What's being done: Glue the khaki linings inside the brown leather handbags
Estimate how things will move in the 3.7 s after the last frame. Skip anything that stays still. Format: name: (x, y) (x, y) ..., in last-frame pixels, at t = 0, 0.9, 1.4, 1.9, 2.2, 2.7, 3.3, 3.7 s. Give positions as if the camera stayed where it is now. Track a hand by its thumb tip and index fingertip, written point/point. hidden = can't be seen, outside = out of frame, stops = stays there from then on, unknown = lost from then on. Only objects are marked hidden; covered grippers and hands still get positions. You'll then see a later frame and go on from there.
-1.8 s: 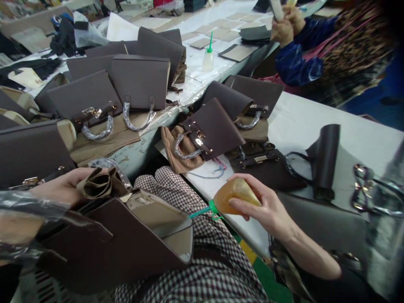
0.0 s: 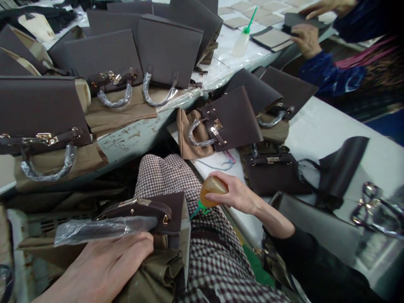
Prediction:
amber glue bottle with green nozzle: (213, 191) (216, 187) (214, 181) (204, 188) (206, 187) (204, 186) (205, 192) (214, 215)
brown leather handbag with khaki lining: (142, 236) (138, 233) (132, 220) (134, 224) stops
left hand: (121, 265)/(152, 250) (112, 264)/(142, 245) (118, 257)/(135, 238) unknown
right hand: (206, 194)/(208, 185) (210, 188)/(213, 178) (210, 180)/(213, 173) (198, 193)/(201, 178) (198, 192)/(202, 178) (198, 185)/(202, 181) (199, 189)/(199, 191) (209, 211)/(205, 212)

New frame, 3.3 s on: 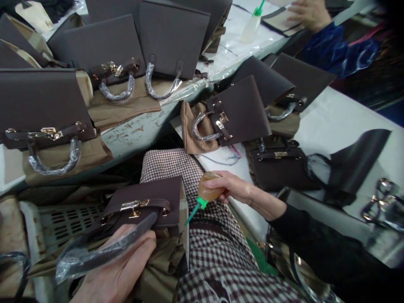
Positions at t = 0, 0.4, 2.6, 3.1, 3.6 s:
amber glue bottle with green nozzle: (210, 187) (221, 210) (301, 200) (321, 176) (334, 152)
brown leather handbag with khaki lining: (142, 219) (142, 220) hidden hidden (219, 113)
right hand: (205, 184)/(205, 186) (217, 206)/(211, 207) (316, 197)/(284, 192) (342, 174)/(318, 168) (360, 149)/(334, 144)

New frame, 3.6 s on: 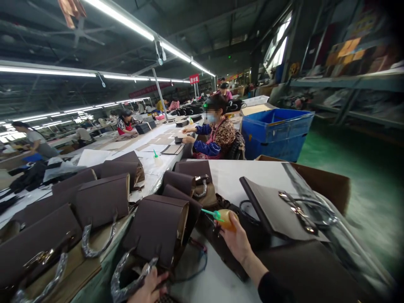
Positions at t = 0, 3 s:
amber glue bottle with green nozzle: (227, 221) (306, 227)
brown leather handbag with khaki lining: (227, 240) (232, 293)
left hand: (152, 257)/(160, 261) (167, 273)/(169, 283)
right hand: (230, 214)/(224, 213) (310, 232)/(276, 202)

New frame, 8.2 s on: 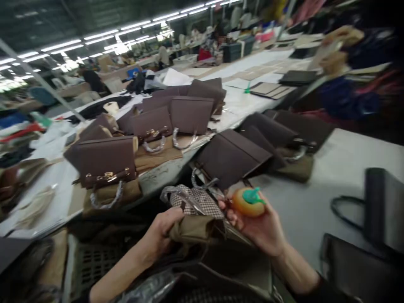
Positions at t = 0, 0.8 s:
amber glue bottle with green nozzle: (248, 202) (296, 243)
brown leather handbag with khaki lining: (202, 265) (216, 249)
left hand: (190, 227)/(195, 229) (205, 222)/(206, 215)
right hand: (256, 191)/(234, 200) (305, 226)/(273, 224)

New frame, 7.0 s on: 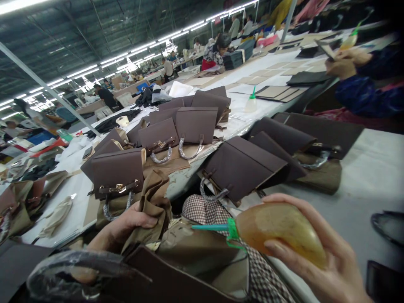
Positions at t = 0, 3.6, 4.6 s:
amber glue bottle with green nozzle: (278, 233) (241, 209) (248, 223)
right hand: (263, 234)/(269, 204) (234, 214)/(237, 202) (242, 225)/(245, 218)

